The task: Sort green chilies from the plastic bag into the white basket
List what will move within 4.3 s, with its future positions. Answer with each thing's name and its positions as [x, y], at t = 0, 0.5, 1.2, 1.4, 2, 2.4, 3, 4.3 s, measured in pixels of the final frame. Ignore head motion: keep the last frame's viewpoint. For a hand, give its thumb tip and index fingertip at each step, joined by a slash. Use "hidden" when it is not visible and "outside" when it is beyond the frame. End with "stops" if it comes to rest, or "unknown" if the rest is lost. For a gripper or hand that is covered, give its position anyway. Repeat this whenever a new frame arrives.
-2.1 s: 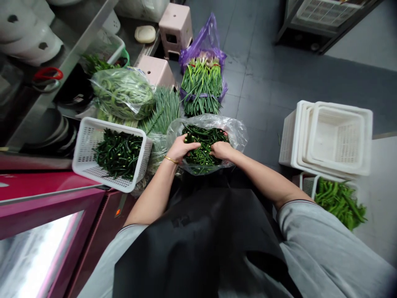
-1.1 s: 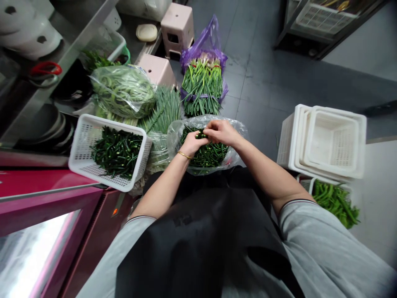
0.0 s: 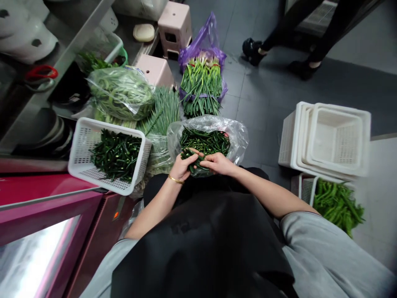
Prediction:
handful of green chilies: [190, 157] [176, 145] [185, 150] [187, 141] [144, 148] hidden hidden hidden
left hand: [199, 155]/[197, 153] [183, 138]/[182, 138] [195, 149]/[193, 148] [198, 145]/[194, 143] [160, 143]/[155, 141] [128, 138]/[122, 130] [203, 149]/[204, 150] [202, 140]/[199, 147]
right hand: [199, 165]/[209, 169] [202, 142]/[203, 149] [204, 146]/[207, 143] [204, 136]/[206, 139] [216, 143]/[221, 147] [210, 145]/[211, 144] [212, 150]/[214, 147] [203, 144]/[206, 144]

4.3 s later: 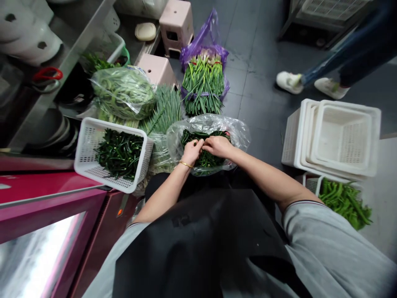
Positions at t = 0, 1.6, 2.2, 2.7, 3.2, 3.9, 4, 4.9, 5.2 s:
handful of green chilies: [197, 143] hidden [187, 147] [190, 143] [199, 142] [189, 139] [196, 140] [193, 153] [173, 134]
right hand: [204, 143]/[207, 143] [207, 140]/[210, 137] [211, 136]/[215, 138] [212, 148]/[216, 147] [209, 139]/[209, 141] [205, 131]/[207, 133] [205, 131]/[207, 135] [202, 137]/[203, 134] [195, 123]/[197, 121]

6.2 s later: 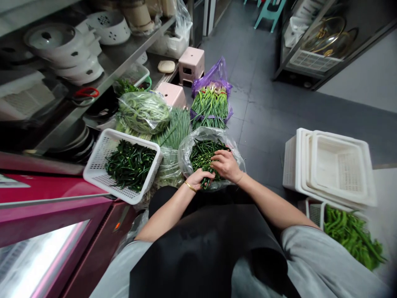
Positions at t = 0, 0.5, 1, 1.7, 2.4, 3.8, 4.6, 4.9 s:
handful of green chilies: [207, 176] [198, 155] [196, 150] [197, 155] [201, 162] [194, 155] [183, 154] hidden
left hand: [214, 176]/[213, 175] [209, 158]/[204, 155] [206, 151]/[201, 149] [206, 156]/[204, 153] [211, 169]/[209, 165] [204, 156]/[202, 155] [192, 163]/[191, 155] [143, 152]/[134, 139]
right hand: [210, 164]/[209, 165] [214, 150]/[216, 151] [218, 137]/[218, 144] [216, 147]/[214, 144] [209, 159]/[212, 171] [214, 162]/[216, 162] [213, 153]/[213, 157] [218, 156]/[221, 157]

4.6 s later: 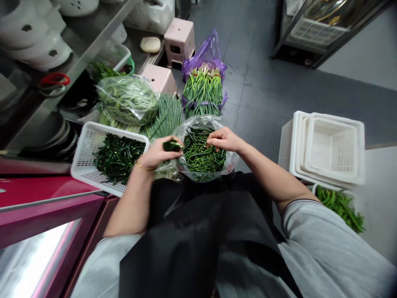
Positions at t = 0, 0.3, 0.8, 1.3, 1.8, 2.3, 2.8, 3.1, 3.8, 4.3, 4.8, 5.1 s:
handful of green chilies: hidden hidden [200, 158] [202, 152] [185, 146] [192, 150] [198, 145] [199, 159] [202, 150] [187, 144] [186, 145] [190, 151]
left hand: [182, 155]/[182, 146] [130, 146]/[118, 133] [209, 151]/[207, 155] [205, 154]/[205, 152] [195, 142]/[191, 142] [200, 142]/[199, 149] [209, 147]/[206, 144] [210, 165]/[207, 167] [208, 153]/[205, 154] [198, 139]/[190, 146] [196, 144]/[192, 146] [201, 143]/[197, 145]
right hand: [205, 143]/[206, 148] [212, 146]/[216, 147] [207, 151]/[211, 158] [211, 152]/[212, 152] [205, 145]/[211, 142] [210, 143]/[208, 144] [207, 143]/[208, 145] [203, 156]/[207, 158] [207, 144]/[207, 149] [197, 145]/[199, 143] [201, 136]/[204, 135] [201, 147]/[204, 147]

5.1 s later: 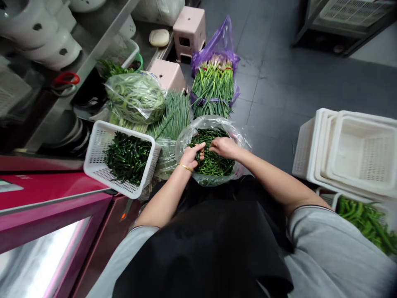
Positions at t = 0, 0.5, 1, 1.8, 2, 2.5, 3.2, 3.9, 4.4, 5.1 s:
handful of green chilies: [197, 153] [178, 148] [207, 162] [200, 154] [187, 156] [197, 151] [200, 156] [197, 153] [194, 156] [122, 144]
left hand: [208, 145]/[204, 147] [188, 145]/[185, 147] [214, 168]/[207, 169] [207, 159]/[206, 154] [197, 160]/[195, 155] [207, 151]/[201, 151] [213, 158]/[206, 155] [213, 152]/[207, 150] [207, 161]/[200, 155] [133, 149]/[120, 138]
right hand: [208, 148]/[212, 148] [200, 143]/[200, 138] [213, 165]/[217, 169] [214, 154]/[215, 158] [202, 146]/[200, 143] [219, 158]/[214, 155] [210, 142]/[211, 139] [210, 151]/[209, 152] [206, 162]/[210, 165] [220, 143]/[222, 133]

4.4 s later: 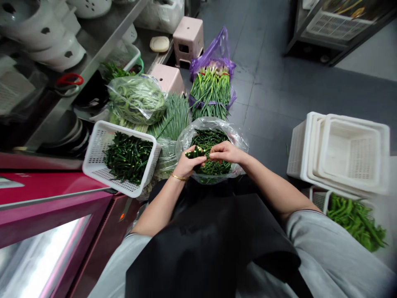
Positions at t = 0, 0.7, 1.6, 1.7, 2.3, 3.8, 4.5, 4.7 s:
handful of green chilies: [195, 153] [124, 142] hidden hidden hidden hidden hidden hidden
handful of green chilies: hidden hidden hidden hidden [206, 155] [206, 161] [191, 147] [203, 155]
left hand: [208, 158]/[201, 153] [135, 148]/[122, 137] [209, 149]/[208, 149] [211, 146]/[210, 147] [211, 148]/[208, 156] [215, 162]/[212, 168] [204, 149]/[199, 150] [215, 149]/[213, 156]
right hand: [206, 159]/[209, 163] [218, 143]/[220, 134] [213, 147]/[215, 148] [211, 144]/[214, 145] [211, 155]/[209, 154] [211, 147]/[213, 154] unknown

